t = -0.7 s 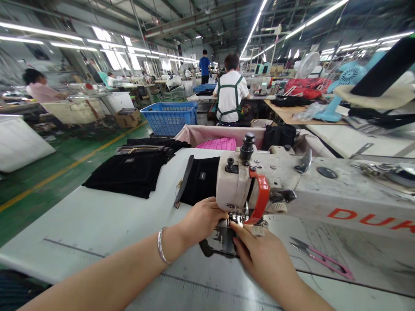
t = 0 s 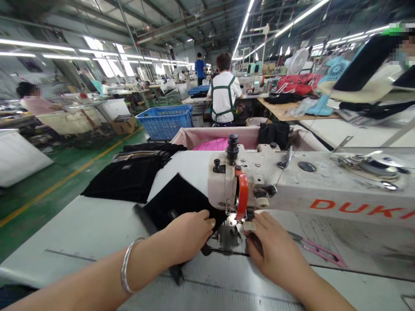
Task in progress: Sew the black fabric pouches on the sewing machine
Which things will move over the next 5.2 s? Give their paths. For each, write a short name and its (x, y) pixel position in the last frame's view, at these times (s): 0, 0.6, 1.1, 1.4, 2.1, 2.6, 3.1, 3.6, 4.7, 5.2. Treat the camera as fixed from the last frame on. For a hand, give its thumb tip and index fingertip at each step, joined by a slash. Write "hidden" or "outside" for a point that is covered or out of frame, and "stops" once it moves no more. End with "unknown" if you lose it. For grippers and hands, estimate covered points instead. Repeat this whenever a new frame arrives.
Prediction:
black zippered fabric pouch: (178, 216) (186, 264) (183, 257) (184, 255) (184, 258) (190, 227) (193, 208) (194, 203) (194, 199) (195, 199)
left hand: (212, 230)/(218, 227) (208, 241)/(231, 235) (212, 297)/(232, 273) (215, 287)/(238, 266) outside/(233, 283) (226, 272)/(234, 256) (226, 238)/(233, 231) (225, 234)/(229, 234) (225, 220)/(228, 221) (224, 218)/(229, 220)
right hand: (251, 236)/(245, 237) (245, 247)/(230, 241) (243, 272)/(234, 281) (244, 275)/(239, 290) (243, 263)/(230, 264) (243, 250)/(227, 246) (245, 242)/(228, 228) (243, 231)/(245, 237) (242, 231)/(228, 220) (242, 229)/(229, 222)

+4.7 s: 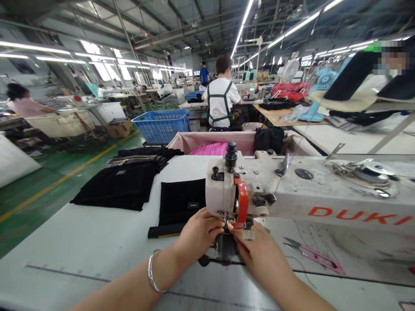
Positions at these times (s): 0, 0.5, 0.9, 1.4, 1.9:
black zippered fabric pouch: (191, 206) (192, 206) (192, 205) (189, 206) outside
left hand: (222, 227)/(226, 228) (222, 226)/(227, 227) (222, 229)/(226, 230) (222, 259)/(222, 225) outside
right hand: (241, 238)/(226, 227) (240, 237)/(227, 229) (241, 239)/(226, 229) (242, 237)/(230, 228) (218, 280)/(208, 255)

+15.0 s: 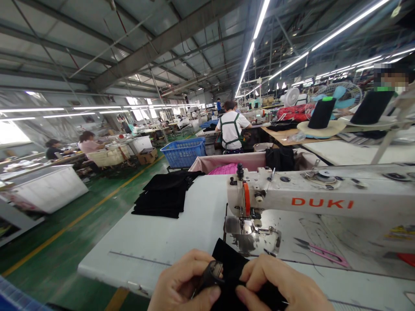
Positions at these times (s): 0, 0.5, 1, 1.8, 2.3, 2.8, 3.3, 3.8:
black zippered fabric pouch: (232, 283) (191, 287) (210, 240) (211, 246) (212, 244) stops
left hand: (219, 289)/(221, 282) (219, 253)/(219, 255) unknown

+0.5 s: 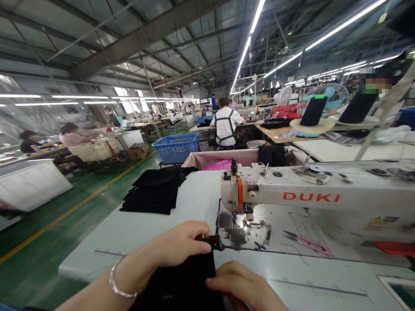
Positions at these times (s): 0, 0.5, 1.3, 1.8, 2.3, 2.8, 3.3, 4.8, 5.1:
black zippered fabric pouch: (182, 281) (202, 233) (203, 240) (204, 238) (207, 235) (206, 238) (205, 236) (208, 227) (208, 228)

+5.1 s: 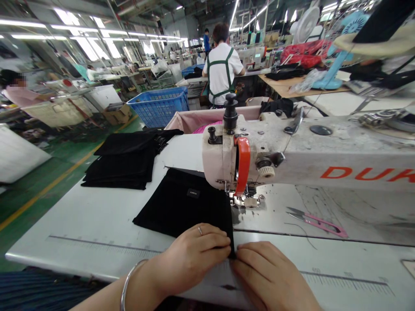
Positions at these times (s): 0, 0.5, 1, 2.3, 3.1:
black zippered fabric pouch: (191, 209) (190, 203) (190, 184) (172, 224) (200, 255)
left hand: (223, 256)/(236, 255) (225, 251)/(232, 253) (224, 218)/(230, 220) (211, 209)/(226, 204) (220, 218)/(228, 218)
right hand: (243, 270)/(230, 266) (243, 263)/(231, 258) (238, 233)/(229, 225) (247, 211)/(240, 211) (232, 236)/(224, 221)

